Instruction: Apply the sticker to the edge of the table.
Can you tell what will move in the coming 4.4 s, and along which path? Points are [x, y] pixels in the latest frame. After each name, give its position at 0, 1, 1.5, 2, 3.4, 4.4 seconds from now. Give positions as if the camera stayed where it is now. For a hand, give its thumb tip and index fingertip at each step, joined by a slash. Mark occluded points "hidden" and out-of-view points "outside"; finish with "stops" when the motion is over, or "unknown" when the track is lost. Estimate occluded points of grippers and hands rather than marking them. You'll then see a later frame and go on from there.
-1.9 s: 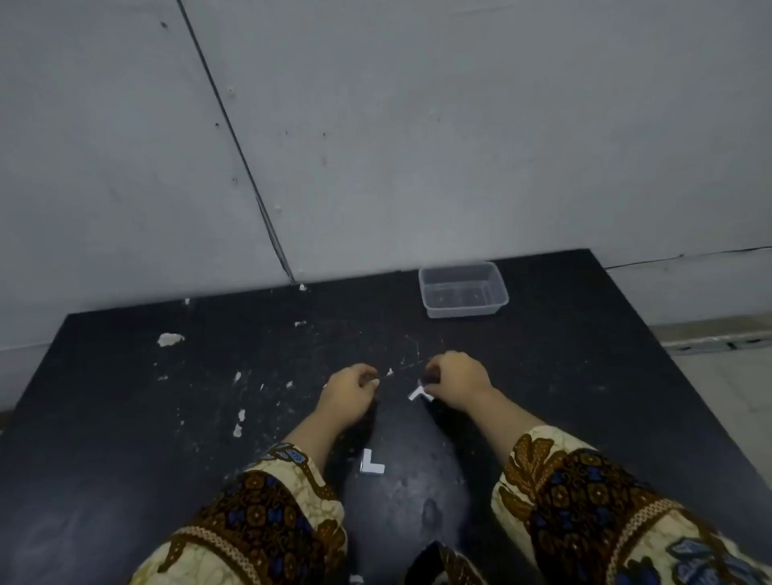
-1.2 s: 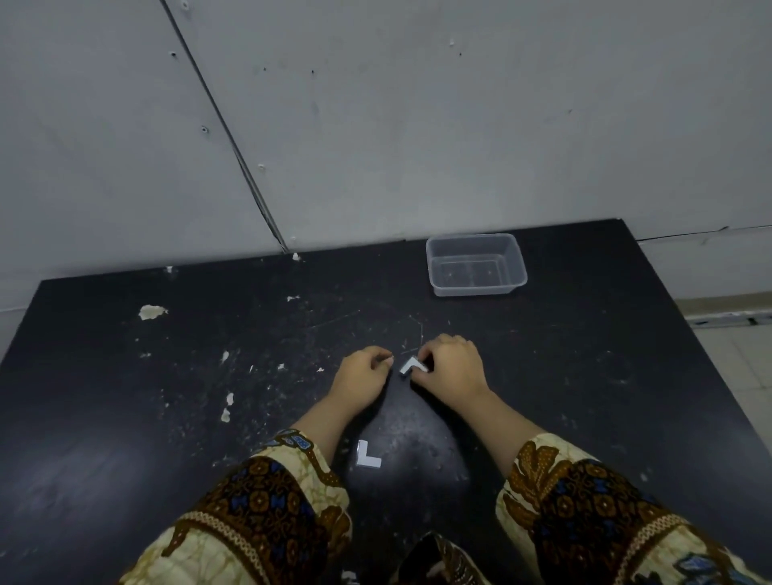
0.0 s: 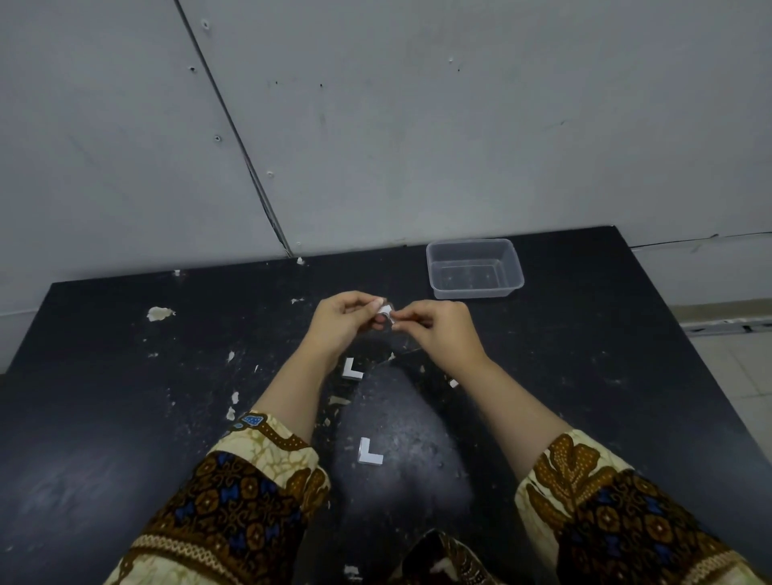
clear L-shaped corner guard sticker: [386, 312] [388, 297] [388, 287] [389, 288] [382, 290] [365, 302]
left hand: [379, 305]/[386, 303] [381, 289]/[386, 289] [381, 271]/[387, 280] [381, 274]/[389, 281] [370, 284]/[374, 288] [365, 288]/[389, 308]
right hand: [395, 328]/[393, 315] [400, 314]/[396, 306] [401, 295]/[403, 295] [404, 288]/[403, 287] [401, 282]/[403, 268] [367, 310]/[363, 296]

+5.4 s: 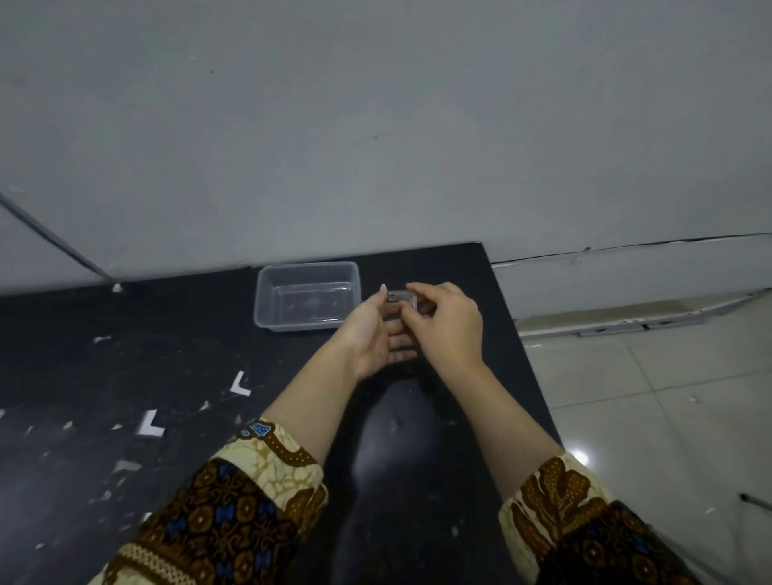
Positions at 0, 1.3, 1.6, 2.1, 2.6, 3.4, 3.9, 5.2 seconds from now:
clear L-shaped corner guard sticker: [402, 297] [479, 241] [479, 241] [480, 241] stops
left hand: [387, 288]/[420, 306] [451, 268]/[431, 243] [450, 271]/[432, 242] [450, 277]/[434, 244] [448, 276]/[433, 244] [447, 284]/[459, 237] [442, 285]/[469, 239] [445, 282]/[478, 237]
right hand: [406, 303]/[407, 282] [485, 241]/[487, 241] [485, 240]/[486, 241] [485, 240]/[485, 237] [482, 242]/[485, 240] [491, 247]/[486, 241] stops

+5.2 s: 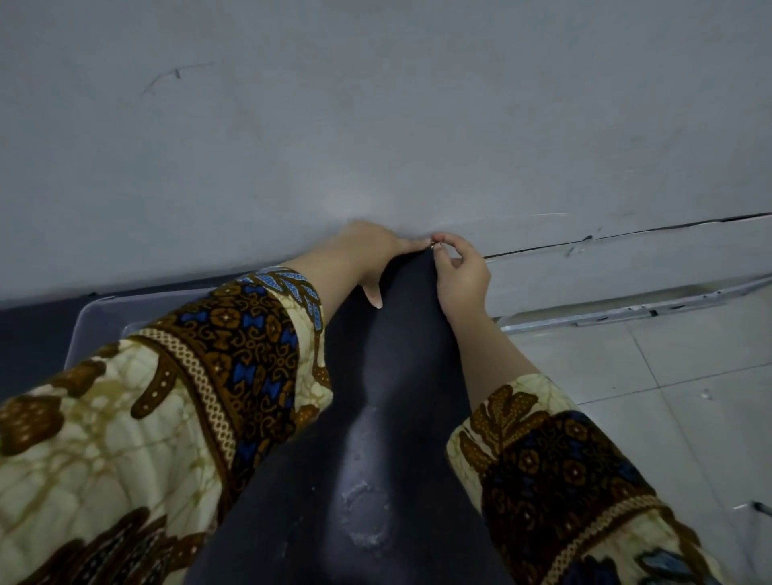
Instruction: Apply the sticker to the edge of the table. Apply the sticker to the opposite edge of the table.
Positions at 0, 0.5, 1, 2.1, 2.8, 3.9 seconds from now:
clear L-shaped corner guard sticker: hidden hidden hidden [87, 580] outside outside
left hand: [377, 304]/[426, 235] [371, 316]/[378, 269] [377, 343]/[362, 297] outside outside outside
right hand: [441, 247]/[434, 237] [438, 250]/[439, 241] [413, 275]/[439, 253] outside/[113, 558] outside outside

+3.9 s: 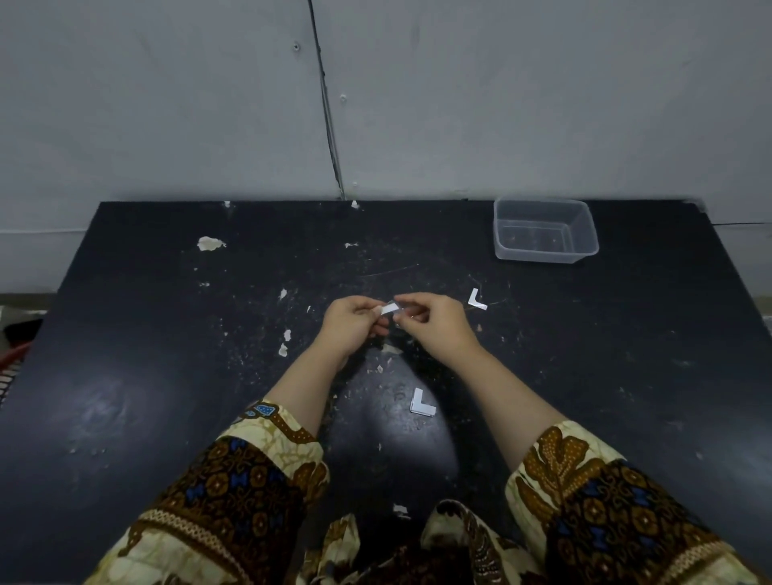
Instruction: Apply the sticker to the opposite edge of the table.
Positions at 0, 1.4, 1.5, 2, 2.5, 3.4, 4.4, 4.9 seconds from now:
clear L-shaped corner guard sticker: [392, 310] [387, 305] [386, 305] [383, 303] [381, 305] [382, 306] [394, 296] [413, 295]
white backing paper strip: hidden [383, 304] [382, 304] [379, 305] [380, 303] hidden [423, 278] hidden
left hand: [376, 311]/[386, 308] [374, 307]/[385, 304] [373, 307]/[383, 304] [373, 305]/[384, 303] [376, 303]/[386, 302] [378, 302]/[387, 303] [381, 303]/[388, 300] [398, 303]/[406, 289]
right hand: [398, 318]/[395, 299] [377, 310]/[380, 292] [373, 314]/[379, 292] [379, 311]/[380, 294] [378, 311]/[379, 307] [383, 313]/[386, 312] [438, 275]/[433, 276] [418, 302]/[418, 290]

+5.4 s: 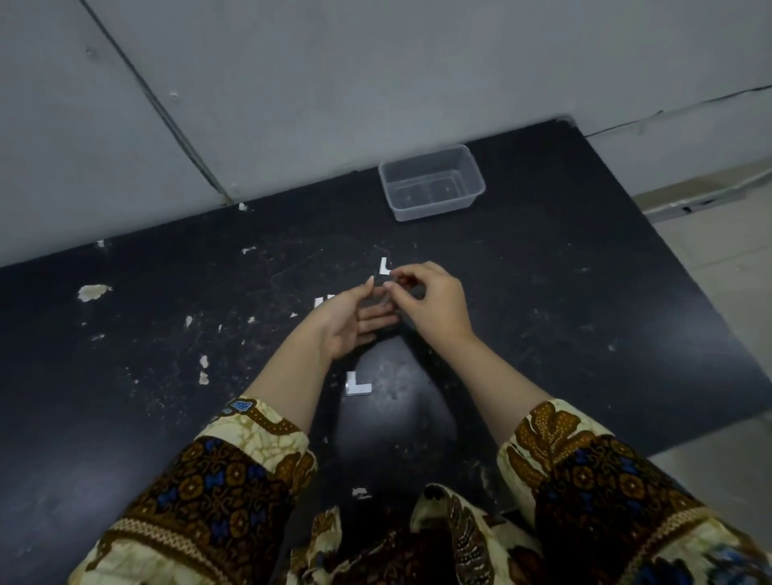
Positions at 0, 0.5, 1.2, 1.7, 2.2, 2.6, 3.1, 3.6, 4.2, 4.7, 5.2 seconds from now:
clear L-shaped corner guard sticker: [382, 288] [514, 295] outside outside outside outside outside outside outside outside outside
left hand: [376, 280]/[395, 292] [494, 276]/[508, 296] [762, 352]/[761, 374] outside/[771, 384] outside outside/[770, 356] outside/[759, 360] [763, 417]/[762, 356] [758, 417]/[766, 356] [746, 410]/[762, 354] [732, 404]/[757, 354]
right hand: [390, 285]/[392, 274] [511, 291]/[513, 280] [771, 393]/outside [770, 393]/outside outside outside outside outside outside [770, 413]/[766, 369] [770, 383]/outside

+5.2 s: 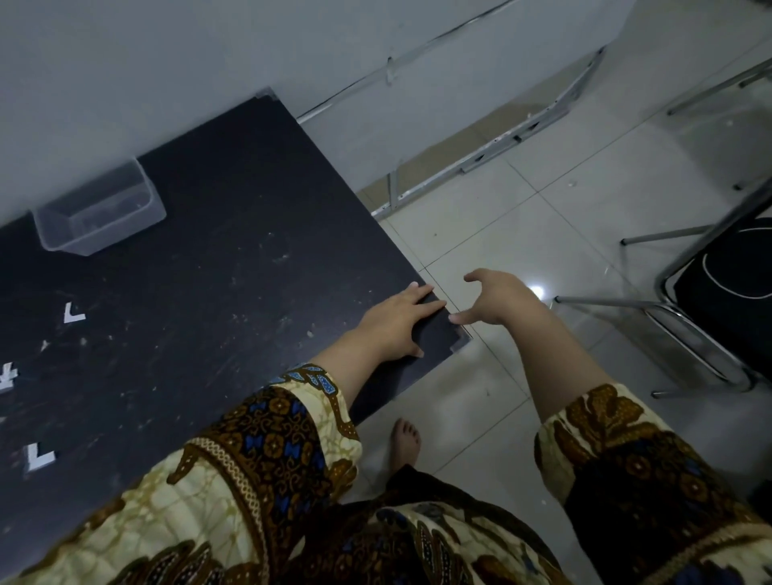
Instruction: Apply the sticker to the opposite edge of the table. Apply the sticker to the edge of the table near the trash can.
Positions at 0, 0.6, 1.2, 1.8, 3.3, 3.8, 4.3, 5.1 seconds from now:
clear L-shaped corner guard sticker: [37, 458] [37, 458] [18, 458] outside outside outside outside outside
left hand: [422, 352]/[442, 296] [336, 324]/[338, 307] [50, 387]/[37, 408] outside [16, 435]/[9, 438] outside outside outside
right hand: [446, 323]/[469, 279] [359, 323]/[388, 280] [92, 412]/[118, 367] [18, 465]/[33, 444] [16, 457]/[11, 444] outside outside outside

